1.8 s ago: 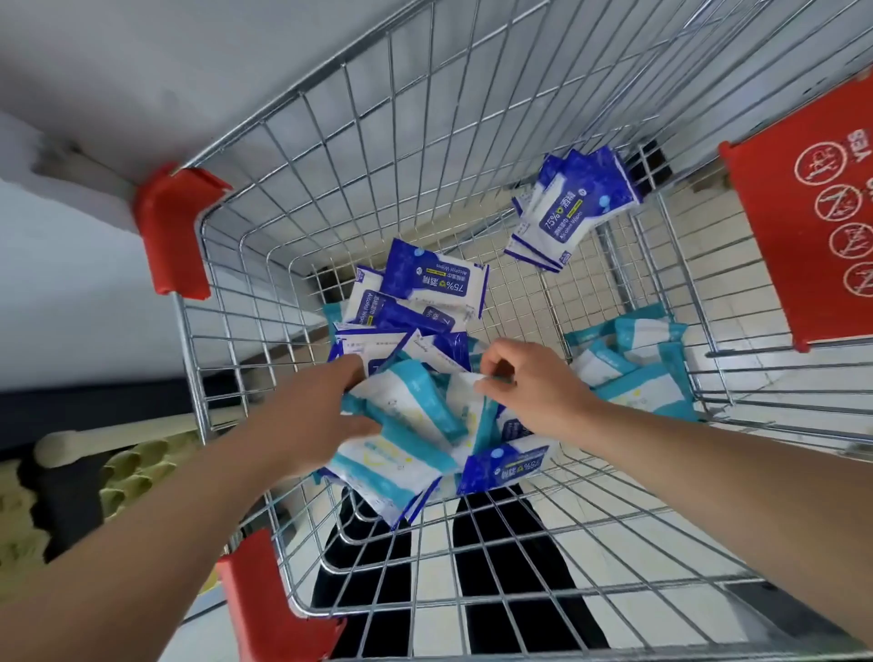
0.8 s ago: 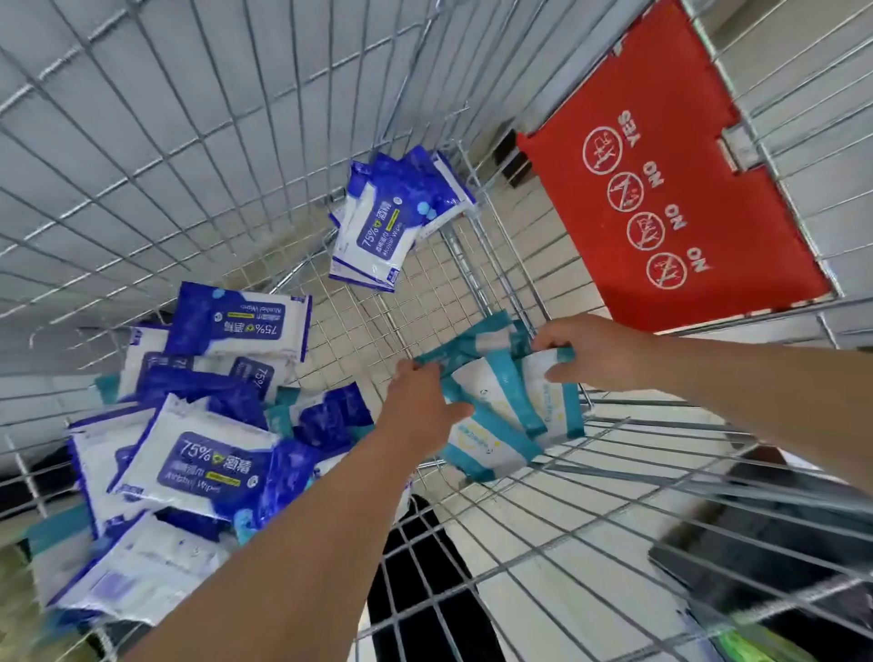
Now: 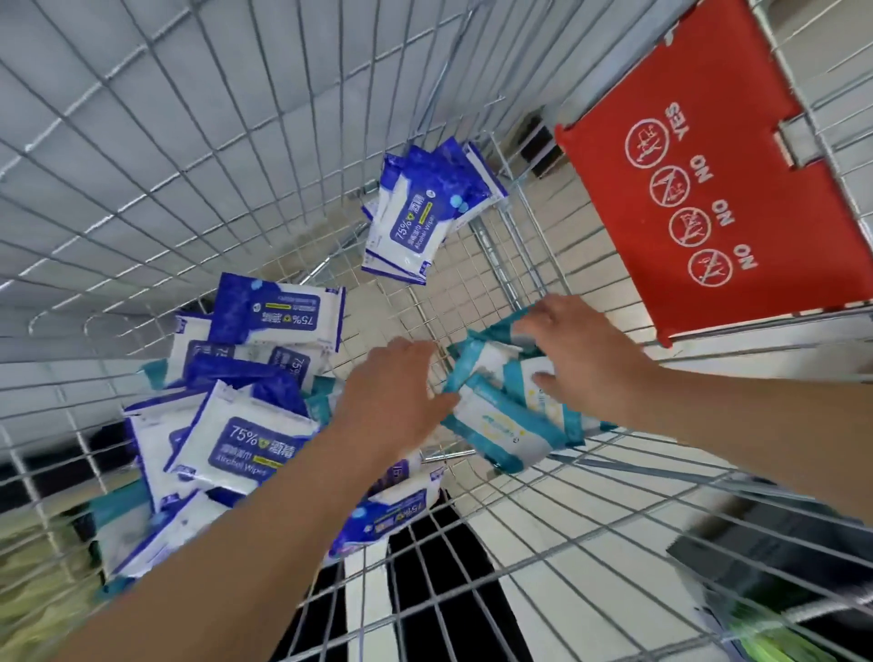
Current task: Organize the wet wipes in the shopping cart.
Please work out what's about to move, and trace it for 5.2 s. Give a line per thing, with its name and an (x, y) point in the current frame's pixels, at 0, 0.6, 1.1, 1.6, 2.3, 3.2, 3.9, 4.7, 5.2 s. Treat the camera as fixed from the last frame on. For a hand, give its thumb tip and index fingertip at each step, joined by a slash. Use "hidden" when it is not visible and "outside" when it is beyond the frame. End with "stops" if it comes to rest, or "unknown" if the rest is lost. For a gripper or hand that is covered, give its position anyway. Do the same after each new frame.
dark blue alcohol wipe packs: (248, 442) (252, 467) (254, 418) (277, 422) (275, 410) (396, 240) (419, 247) (442, 184) (442, 184)
dark blue alcohol wipe packs: hidden (390, 478) (383, 439) (416, 428) (412, 391) (488, 185) (456, 192) (472, 141) (472, 141)
dark blue alcohol wipe pack: (391, 512) (391, 512) (391, 512) (391, 512) (391, 512) (391, 512) (391, 512) (391, 512) (386, 483)
left hand: (458, 386)/(436, 339) (234, 461)/(244, 432) (240, 440)/(222, 393) (265, 436)/(257, 405) (266, 401)/(260, 373) (379, 232)/(381, 218) (437, 159)/(430, 152) (353, 386)/(350, 325) (294, 451)/(308, 413)
right hand: (532, 368)/(514, 328) (400, 484)/(407, 462) (383, 430)/(378, 410) (412, 423)/(414, 406) (421, 400)/(426, 374) (497, 160)/(500, 180) (469, 171)/(482, 181) (419, 428)/(412, 411) (404, 450)/(405, 464)

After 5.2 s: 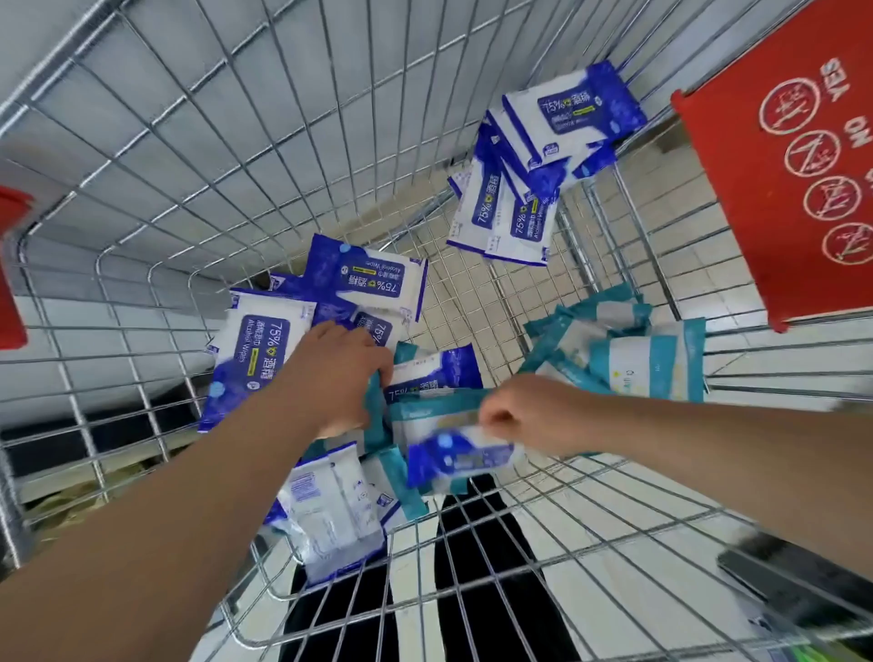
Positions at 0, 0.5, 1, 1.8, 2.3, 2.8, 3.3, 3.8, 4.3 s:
dark blue alcohol wipe pack: (461, 455) (443, 354) (575, 184) (599, 106) (566, 167) (575, 164) stops
dark blue alcohol wipe pack: (366, 277) (372, 275) (367, 220) (493, 124) (557, 98) stops
light blue wet wipe packs: (371, 399) (371, 399) (371, 399) (371, 399) (371, 399) (371, 399) (371, 399) (347, 390) (358, 387)
light blue wet wipe packs: (436, 414) (436, 414) (436, 414) (436, 414) (436, 414) (436, 414) (436, 414) (461, 384) (453, 400)
left hand: (378, 414)/(391, 378) (352, 280)/(333, 245) (359, 205)/(354, 208) (446, 112)/(454, 99) (531, 123)/(516, 104) (501, 134)/(477, 121) (334, 395)/(316, 322) (314, 393)/(299, 350) (329, 378)/(317, 347)
right hand: (487, 421)/(486, 436) (457, 363)/(458, 337) (562, 208)/(571, 199) (602, 68)/(602, 140) (619, 105)/(612, 121) (614, 143)/(636, 101) (446, 424)/(434, 373) (464, 368)/(484, 363) (468, 394)/(469, 393)

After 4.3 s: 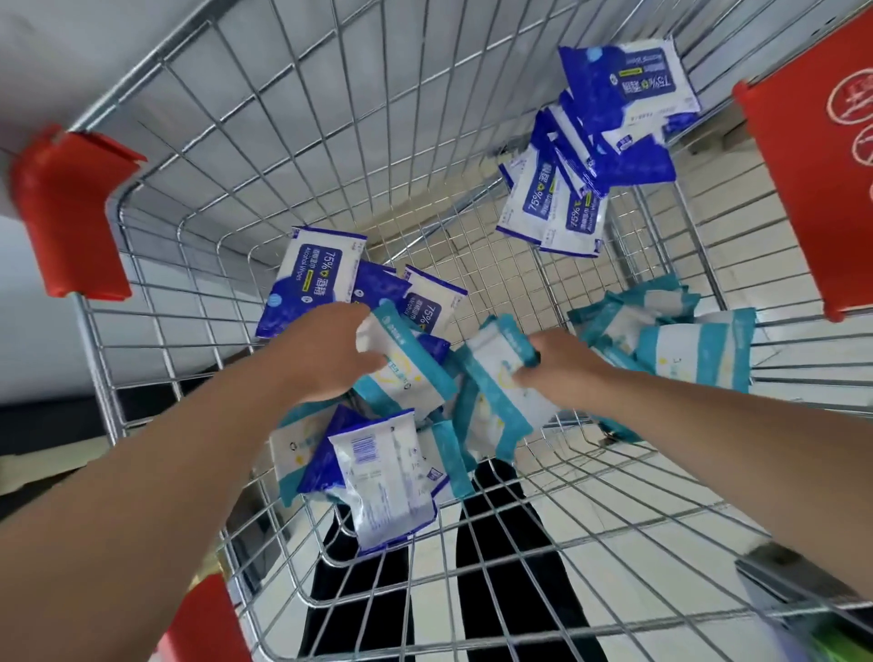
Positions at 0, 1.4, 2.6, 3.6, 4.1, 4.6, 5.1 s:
light blue wet wipe packs: (404, 366) (501, 317) (555, 410) stops
light blue wet wipe packs: (502, 379) (668, 279) (713, 380) (707, 345) stops
dark blue alcohol wipe packs: hidden hidden (403, 361) (383, 355) (330, 284) (343, 302) (375, 295)
dark blue alcohol wipe pack: hidden hidden hidden (490, 339) (436, 337) (416, 377) (475, 339)
left hand: (387, 351)/(373, 322) (484, 292)/(466, 261) (575, 372)/(541, 324) (357, 338)/(349, 321) (298, 271)/(277, 248) (326, 302)/(306, 297) (366, 305)/(338, 282)
right hand: (516, 376)/(517, 374) (664, 283)/(659, 258) (669, 383)/(659, 279) (510, 331)/(497, 323) (455, 320)/(453, 285) (430, 362)/(444, 332) (481, 315)/(478, 299)

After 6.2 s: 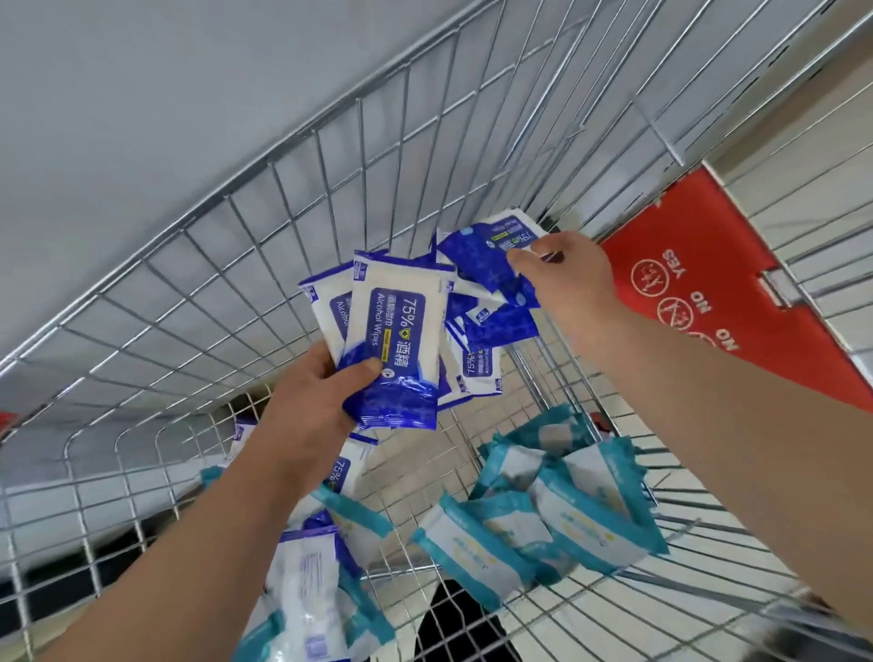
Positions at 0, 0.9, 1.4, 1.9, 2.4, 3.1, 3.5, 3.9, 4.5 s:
dark blue alcohol wipe packs: (393, 337) (507, 245) (517, 261) stops
dark blue alcohol wipe pack: (494, 251) (543, 217) (527, 220) stops
dark blue alcohol wipe packs: hidden hidden (325, 431) (294, 430) (267, 440) (343, 416) (384, 348) (376, 349) (372, 353)
dark blue alcohol wipe pack: (341, 467) (341, 467) (341, 467) (336, 465) (368, 428) (427, 366) stops
light blue wet wipe packs: hidden hidden hidden hidden hidden (249, 511) (244, 505) (239, 498) (231, 489)
light blue wet wipe pack: (348, 519) (348, 519) (348, 519) (348, 519) (348, 519) (348, 519) (348, 519) (348, 519) (328, 499)
left hand: (378, 364)/(380, 337) (477, 243)/(469, 226) (394, 308)/(387, 292) (299, 462)/(269, 429) (266, 463)/(242, 437) (343, 424)/(344, 389) (345, 365)/(316, 360) (345, 380)/(338, 356) (285, 557)/(275, 536)
right hand: (512, 245)/(527, 250) (547, 218)/(547, 233) (526, 288)/(568, 270) (346, 468)/(362, 434) (380, 430)/(390, 426) (368, 395)/(372, 389) (408, 348)/(413, 338) (413, 353)/(418, 343) (349, 524)/(347, 514)

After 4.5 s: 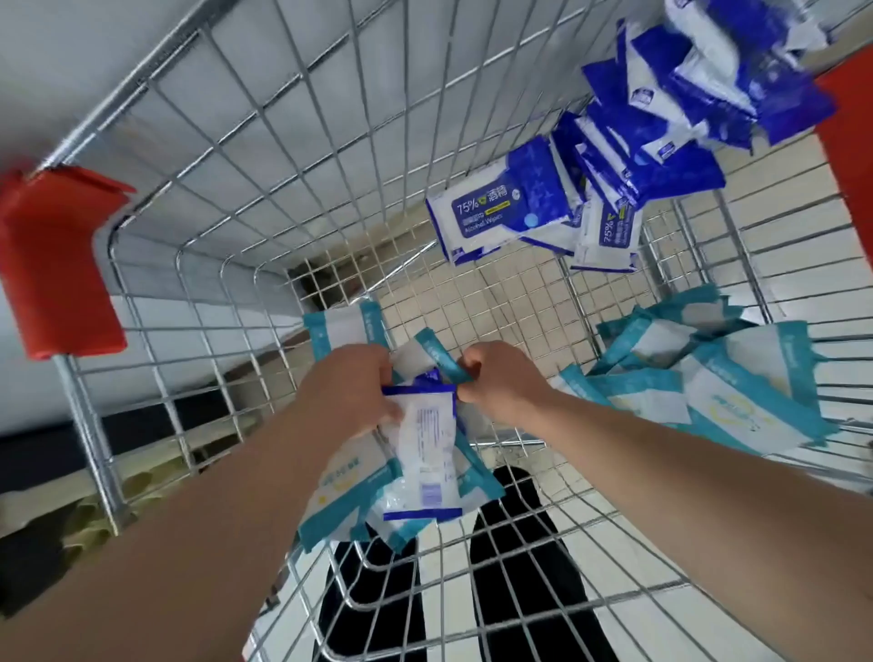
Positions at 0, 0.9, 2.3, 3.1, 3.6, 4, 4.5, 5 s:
light blue wet wipe packs: (348, 334) (360, 362) (561, 429) (564, 394) stops
light blue wet wipe pack: (434, 362) (491, 336) (645, 376) (668, 408) stops
dark blue alcohol wipe packs: (420, 453) (420, 453) (420, 453) (420, 453) (420, 420) (394, 373) (413, 371) (423, 397)
light blue wet wipe packs: (464, 489) (464, 489) (464, 489) (464, 489) (464, 489) (464, 489) (425, 480) (533, 461)
left hand: (400, 410)/(389, 389) (345, 332)/(325, 318) (571, 413)/(542, 382) (526, 405)/(494, 371) (429, 450)/(392, 393) (398, 425)/(381, 396) (411, 406)/(374, 338) (414, 408)/(389, 367)
right hand: (460, 386)/(457, 377) (503, 335)/(506, 328) (647, 395)/(641, 360) (640, 374)/(663, 364) (497, 419)/(491, 408) (481, 424)/(471, 411) (454, 461)/(456, 444) (577, 417)/(529, 404)

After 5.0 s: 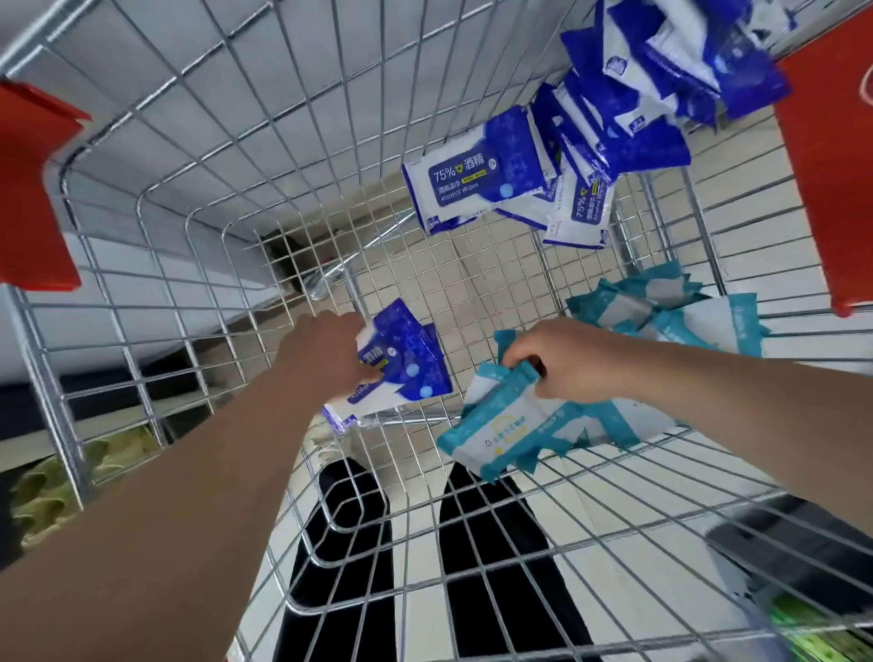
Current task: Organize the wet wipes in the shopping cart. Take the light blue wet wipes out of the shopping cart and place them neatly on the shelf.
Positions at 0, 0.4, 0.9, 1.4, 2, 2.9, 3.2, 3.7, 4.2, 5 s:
light blue wet wipe packs: (703, 328) (703, 328) (703, 328) (703, 328) (703, 328) (716, 355) (716, 339) (677, 314) (755, 234) hidden
light blue wet wipe pack: (625, 372) (625, 372) (625, 372) (625, 372) (625, 372) (642, 367) (651, 329) (588, 317) (721, 263) hidden
dark blue alcohol wipe packs: (393, 363) (403, 352) (453, 169) (452, 168) (442, 183) stops
left hand: (384, 373)/(360, 333) (385, 377)/(369, 344) (420, 225)/(377, 189) (429, 212)/(397, 186) (638, 134)/(623, 97) (598, 331)/(591, 323) (601, 301)/(606, 282) (533, 306)/(529, 265) (593, 239)/(600, 184) unknown
right hand: (541, 383)/(496, 371) (455, 363)/(459, 304) (489, 186)/(494, 183) (508, 191)/(533, 139) (771, 161)/(772, 122) (731, 348)/(740, 349) (719, 332)/(732, 323) (688, 296)/(695, 279) (776, 208)/(804, 173) unknown

